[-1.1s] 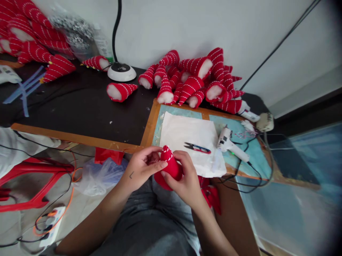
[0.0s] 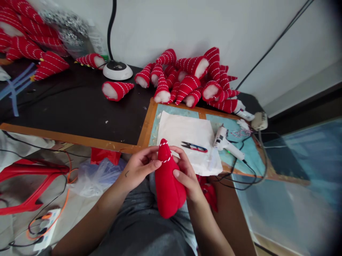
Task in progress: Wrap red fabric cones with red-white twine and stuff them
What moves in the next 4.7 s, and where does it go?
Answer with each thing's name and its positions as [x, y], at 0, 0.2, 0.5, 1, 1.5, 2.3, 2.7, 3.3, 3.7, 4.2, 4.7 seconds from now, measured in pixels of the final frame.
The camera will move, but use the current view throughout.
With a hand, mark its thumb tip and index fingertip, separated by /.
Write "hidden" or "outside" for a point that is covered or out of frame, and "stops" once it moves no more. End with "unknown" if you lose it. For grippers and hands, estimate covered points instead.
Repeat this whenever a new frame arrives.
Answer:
red stuffed fabric cone: [169, 181] [171, 184] [173, 186] [165, 164] [167, 158] [168, 183] [165, 163] [171, 181] [167, 165] [168, 173] [169, 173]
red-white twine: [162, 161] [163, 162] [166, 164] [163, 153] [159, 151] [164, 166] [167, 156] [162, 166] [165, 157] [162, 164] [168, 165]
left hand: [162, 161]/[163, 151] [162, 160]/[167, 155] [165, 166]/[169, 161] [161, 153]/[156, 143] [156, 152]/[154, 155] [164, 166]/[166, 159] [167, 157]/[163, 150] [160, 167]/[170, 163] [167, 159]/[164, 152] [162, 165]/[166, 161] [168, 158]/[168, 158]
right hand: [173, 170]/[169, 149] [176, 169]/[166, 149] [176, 167]/[165, 150] [157, 173]/[167, 151] [160, 166]/[169, 150] [177, 179]/[157, 166] [158, 179]/[168, 153] [183, 174]/[156, 171] [170, 177]/[175, 154] [176, 169]/[161, 163] [186, 165]/[182, 155]

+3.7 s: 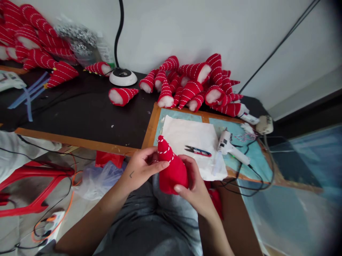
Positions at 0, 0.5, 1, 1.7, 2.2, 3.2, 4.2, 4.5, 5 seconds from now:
red stuffed fabric cone: [172, 169] [173, 177] [174, 177] [177, 183] [179, 159] [182, 164] [220, 156] [211, 158] [188, 164]
red-white twine: [170, 161] [167, 168] [172, 170] [177, 170] [165, 156] [175, 161] [187, 166] [184, 169] [181, 172]
left hand: [172, 163]/[168, 156] [167, 170]/[170, 165] [173, 162]/[172, 162] [180, 197]/[178, 170] [170, 160]/[164, 153] [180, 164]/[176, 155] [182, 174]/[176, 174] [182, 175]/[178, 178] [181, 173]/[181, 156]
right hand: [175, 181]/[179, 158] [181, 174]/[165, 167] [191, 170]/[187, 160] [175, 170]/[195, 149] [176, 169]/[187, 152] [201, 167]/[197, 152] [216, 167]/[238, 154] [207, 171]/[219, 152] [206, 160]/[183, 155]

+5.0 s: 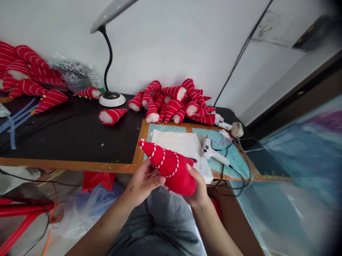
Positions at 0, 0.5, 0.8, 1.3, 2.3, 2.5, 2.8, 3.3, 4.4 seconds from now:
red stuffed fabric cone: [172, 169] [175, 154] [175, 156] [168, 168] [172, 163] [170, 165] [165, 158] [169, 157] [168, 157]
red-white twine: [167, 176] [157, 162] [159, 163] [166, 174] [161, 168] [163, 170] [161, 164] [159, 165] [165, 166]
left hand: [165, 177]/[166, 163] [152, 164]/[150, 167] [155, 162]/[152, 169] [165, 176]/[164, 168] [161, 165]/[160, 156] [161, 167]/[165, 161] [160, 161]/[158, 156] [158, 163]/[154, 155] [163, 162]/[158, 163]
right hand: [186, 163]/[168, 162] [184, 157]/[179, 151] [185, 159]/[179, 152] [178, 156]/[160, 179] [183, 159]/[174, 160] [180, 158]/[171, 161] [173, 168]/[173, 158] [171, 165]/[173, 158] [173, 171]/[171, 157]

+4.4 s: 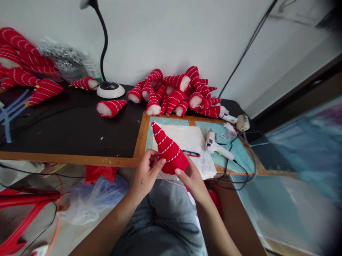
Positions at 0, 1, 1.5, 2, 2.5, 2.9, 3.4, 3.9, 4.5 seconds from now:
red stuffed fabric cone: [170, 151] [172, 155] [177, 154] [175, 156] [182, 159] [189, 159] [187, 155] [184, 155] [182, 156]
red-white twine: [167, 161] [168, 165] [167, 164] [168, 167] [170, 171] [176, 173] [173, 169] [166, 165] [163, 164]
left hand: [165, 157]/[160, 158] [167, 160]/[166, 155] [166, 157]/[167, 155] [168, 161]/[164, 160] [170, 160]/[170, 164] [175, 170]/[172, 167] [175, 172]/[170, 169] [169, 164]/[163, 160] [165, 161]/[159, 159]
right hand: [176, 167]/[174, 151] [184, 156]/[175, 155] [181, 162]/[175, 154] [185, 160]/[179, 155] [180, 165]/[175, 158] [199, 159]/[182, 159] [198, 157]/[188, 153] [192, 159]/[188, 150] [195, 158]/[188, 150]

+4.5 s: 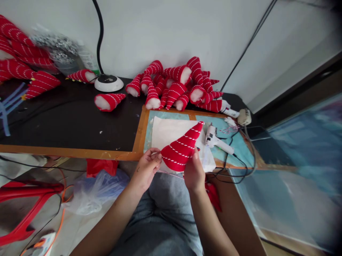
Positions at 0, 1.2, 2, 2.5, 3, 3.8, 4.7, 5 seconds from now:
red stuffed fabric cone: [181, 149] [183, 155] [183, 155] [180, 155] [180, 156] [162, 147] stops
red-white twine: [162, 157] [170, 168] [174, 172] [177, 172] [180, 172] [159, 166] stops
thread snips: [190, 147] [190, 147] [190, 147] [190, 147] [190, 147] [190, 147] [184, 138] [169, 135]
left hand: [164, 155]/[158, 152] [171, 163]/[161, 163] [172, 168]/[166, 169] unknown
right hand: [194, 152]/[187, 144] [195, 151]/[186, 143] [184, 152]/[188, 142] [188, 148]/[184, 142] [184, 147]/[181, 142] [198, 155]/[194, 153] [191, 146]/[189, 143] [177, 145]/[176, 139]

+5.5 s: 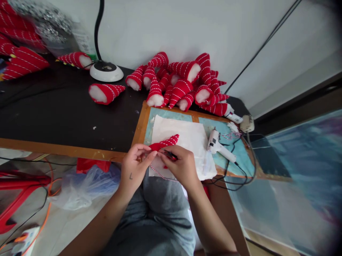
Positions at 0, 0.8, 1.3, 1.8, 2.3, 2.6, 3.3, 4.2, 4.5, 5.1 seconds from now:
red-white twine: [156, 171] [149, 155] [147, 155] [144, 152] [142, 151] [142, 152] [142, 152] [136, 160] [132, 186] [141, 190]
thread snips: [170, 155] [161, 174] [151, 163] [145, 158] [144, 158] [144, 159] hidden [139, 165] [174, 164] [185, 149]
left hand: [156, 152]/[149, 151] [148, 158]/[148, 157] [145, 157]/[147, 156] [141, 156]/[143, 154] [139, 155]/[141, 155] [138, 156]/[140, 155] [138, 155]/[140, 155] [132, 154]/[132, 153] [114, 169]/[111, 170] [104, 197]/[104, 200]
right hand: [160, 154]/[158, 151] [162, 180]/[154, 179] [151, 168]/[147, 164] [147, 160]/[142, 165] [143, 159]/[141, 165] [142, 161]/[138, 162] unknown

